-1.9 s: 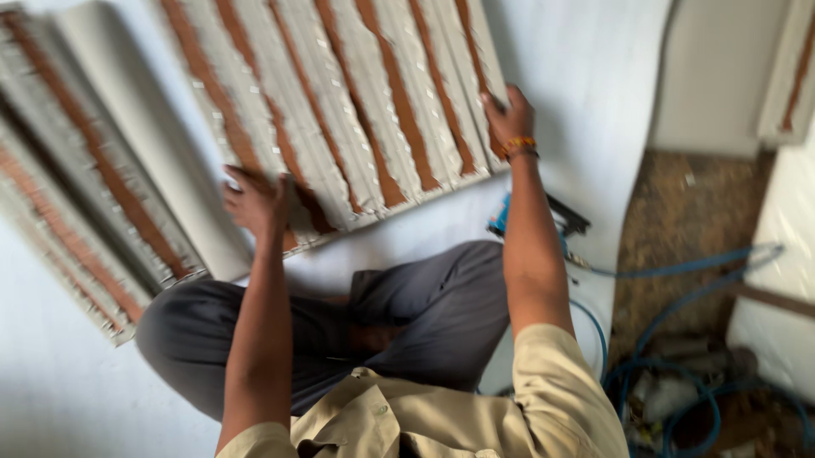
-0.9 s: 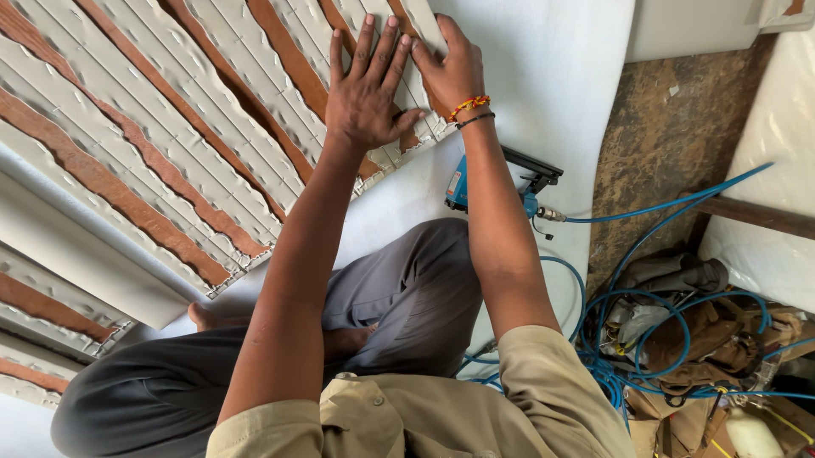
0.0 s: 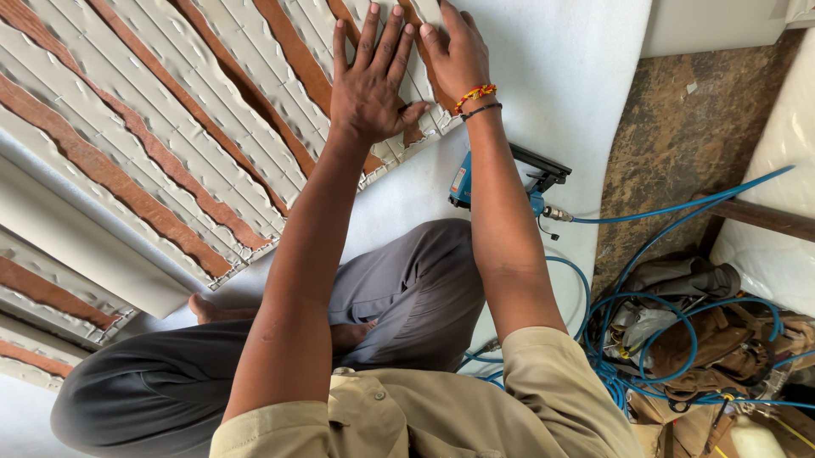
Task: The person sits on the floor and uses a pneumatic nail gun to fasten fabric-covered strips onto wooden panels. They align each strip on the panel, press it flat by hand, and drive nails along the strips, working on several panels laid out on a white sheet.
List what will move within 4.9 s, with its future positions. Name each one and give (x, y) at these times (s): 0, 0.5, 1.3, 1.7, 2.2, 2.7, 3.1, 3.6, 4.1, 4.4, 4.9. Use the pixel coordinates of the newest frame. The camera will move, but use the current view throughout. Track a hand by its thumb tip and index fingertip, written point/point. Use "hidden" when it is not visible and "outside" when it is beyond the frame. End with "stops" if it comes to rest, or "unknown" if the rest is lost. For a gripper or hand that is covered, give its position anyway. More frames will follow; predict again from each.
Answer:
fabric-covered wooden strip: (801, 10) (801, 10) (801, 10) (801, 10) (801, 10) outside outside outside outside stops
right hand: (418, 15)/outside (421, 11)/outside (416, 12)/outside outside outside outside outside (619, 45)/(648, 24) (762, 2)/(775, 2) outside outside

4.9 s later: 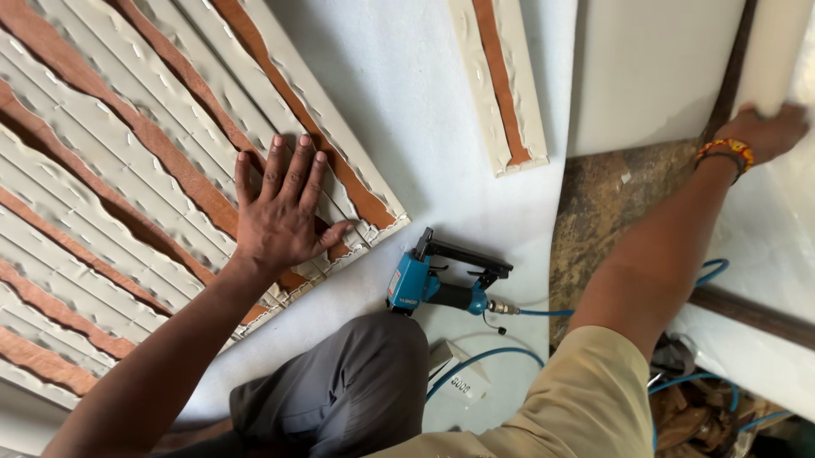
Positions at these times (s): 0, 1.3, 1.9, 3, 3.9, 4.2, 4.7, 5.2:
fabric-covered wooden strip: (773, 53) (746, 248) outside outside hidden hidden hidden hidden
left hand: (353, 224)/(319, 150) (345, 226)/(310, 149) (345, 226)/(310, 150) (356, 368)/(330, 316) (347, 416)/(332, 341) (344, 415)/(340, 344) (350, 399)/(321, 327) (467, 417)/(470, 352)
right hand: (773, 89)/(790, 85) (568, 178)/(585, 158) (603, 155)/(616, 134) (366, 428)/(405, 392) (420, 445)/(411, 415) outside/(409, 443) (408, 435)/(405, 400) (488, 408)/(504, 379)

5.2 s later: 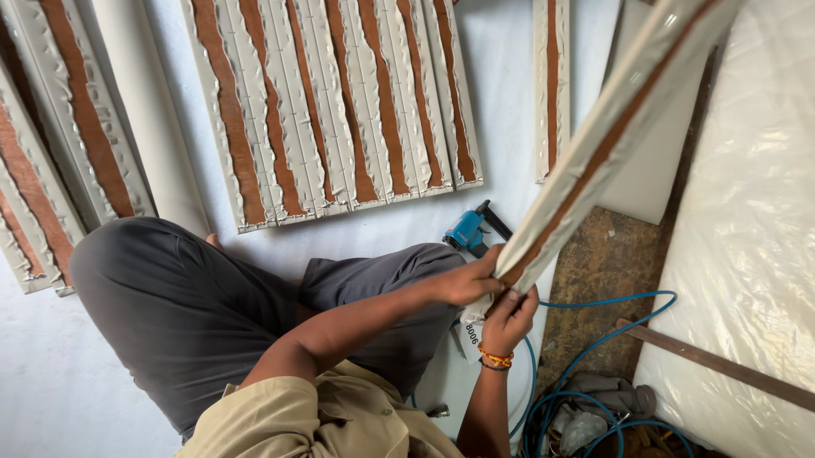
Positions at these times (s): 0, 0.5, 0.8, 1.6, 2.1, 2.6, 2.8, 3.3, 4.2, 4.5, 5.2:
fabric-covered wooden strip: (601, 150) (513, 157) (466, 149) (481, 170) (482, 171) (414, 158) (365, 179) (420, 240) (480, 140) (460, 132) (455, 135)
left hand: (502, 286)/(514, 245) (505, 152)/(466, 102) (469, 107)/(448, 80) (461, 146)/(445, 100) (460, 160)/(445, 113) (395, 138)/(382, 112) (323, 140)/(300, 121) (401, 249)/(400, 201) (444, 198)/(439, 184) (440, 195)/(436, 180) (432, 126)/(425, 119)
right hand: (515, 291)/(529, 277) (507, 295)/(517, 285) (492, 290)/(496, 277) (486, 146)/(552, 105) (521, 121)/(521, 98) (458, 187)/(473, 155) (424, 257)/(439, 232) (476, 252)/(482, 230) (406, 272)/(408, 256) (418, 273)/(425, 254) (422, 296)/(434, 282)

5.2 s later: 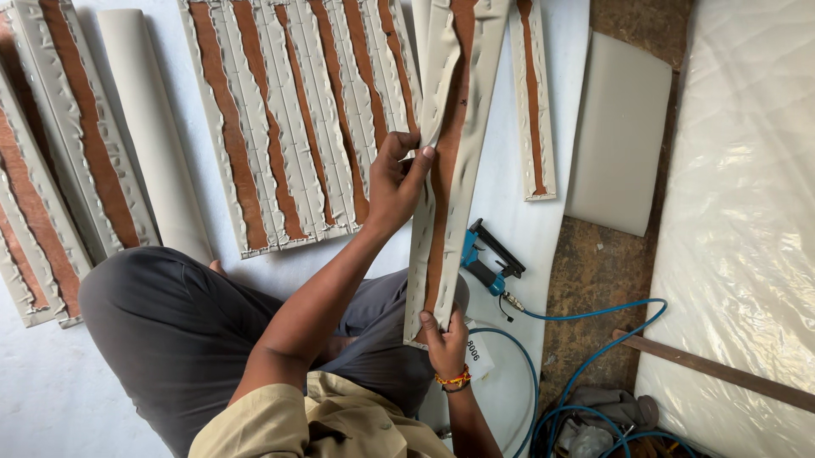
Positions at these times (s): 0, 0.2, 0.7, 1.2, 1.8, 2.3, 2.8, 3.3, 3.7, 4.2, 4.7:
fabric-covered wooden strip: (450, 159) (451, 157) (459, 156) (538, 148) (466, 123) (496, 145) (472, 152) (455, 151) (456, 151) (458, 175) (456, 178)
left hand: (429, 151)/(422, 145) (428, 153)/(423, 148) (434, 164)/(429, 152) (430, 224)/(432, 201) (425, 228)/(445, 182) (424, 229)/(443, 185) (426, 229)/(435, 180) (439, 197)/(436, 183) (451, 189)/(464, 159) stops
right hand: (424, 314)/(435, 300) (428, 315)/(434, 301) (434, 313)/(437, 296) (501, 282)/(510, 273) (473, 218)/(477, 210) (494, 250)/(497, 243) (482, 222)/(487, 215) (455, 165)/(465, 173) (461, 164)/(469, 168) stops

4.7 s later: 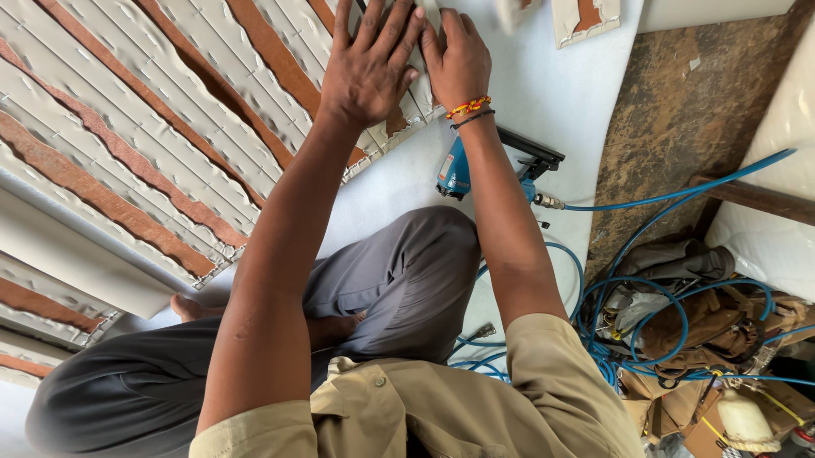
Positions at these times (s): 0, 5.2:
blue pneumatic nail gun: (486, 168) (549, 173)
fabric-covered wooden strip: (425, 51) (446, 64)
left hand: (420, 68)/(420, 6) (435, 70)/(445, 1)
right hand: (423, 19)/(436, 11) (524, 196)/(547, 181)

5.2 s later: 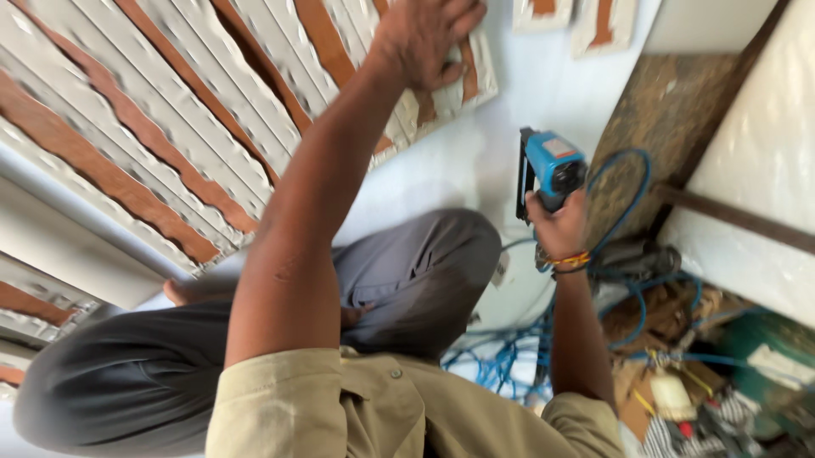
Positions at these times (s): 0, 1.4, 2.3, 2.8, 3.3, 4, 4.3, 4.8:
blue pneumatic nail gun: (550, 176) outside outside outside outside outside outside outside
fabric-covered wooden strip: (471, 64) outside outside outside outside outside outside outside
left hand: (460, 68)/(478, 2) (463, 82)/(479, 20) stops
right hand: (530, 196)/(551, 183) outside outside outside outside outside outside outside

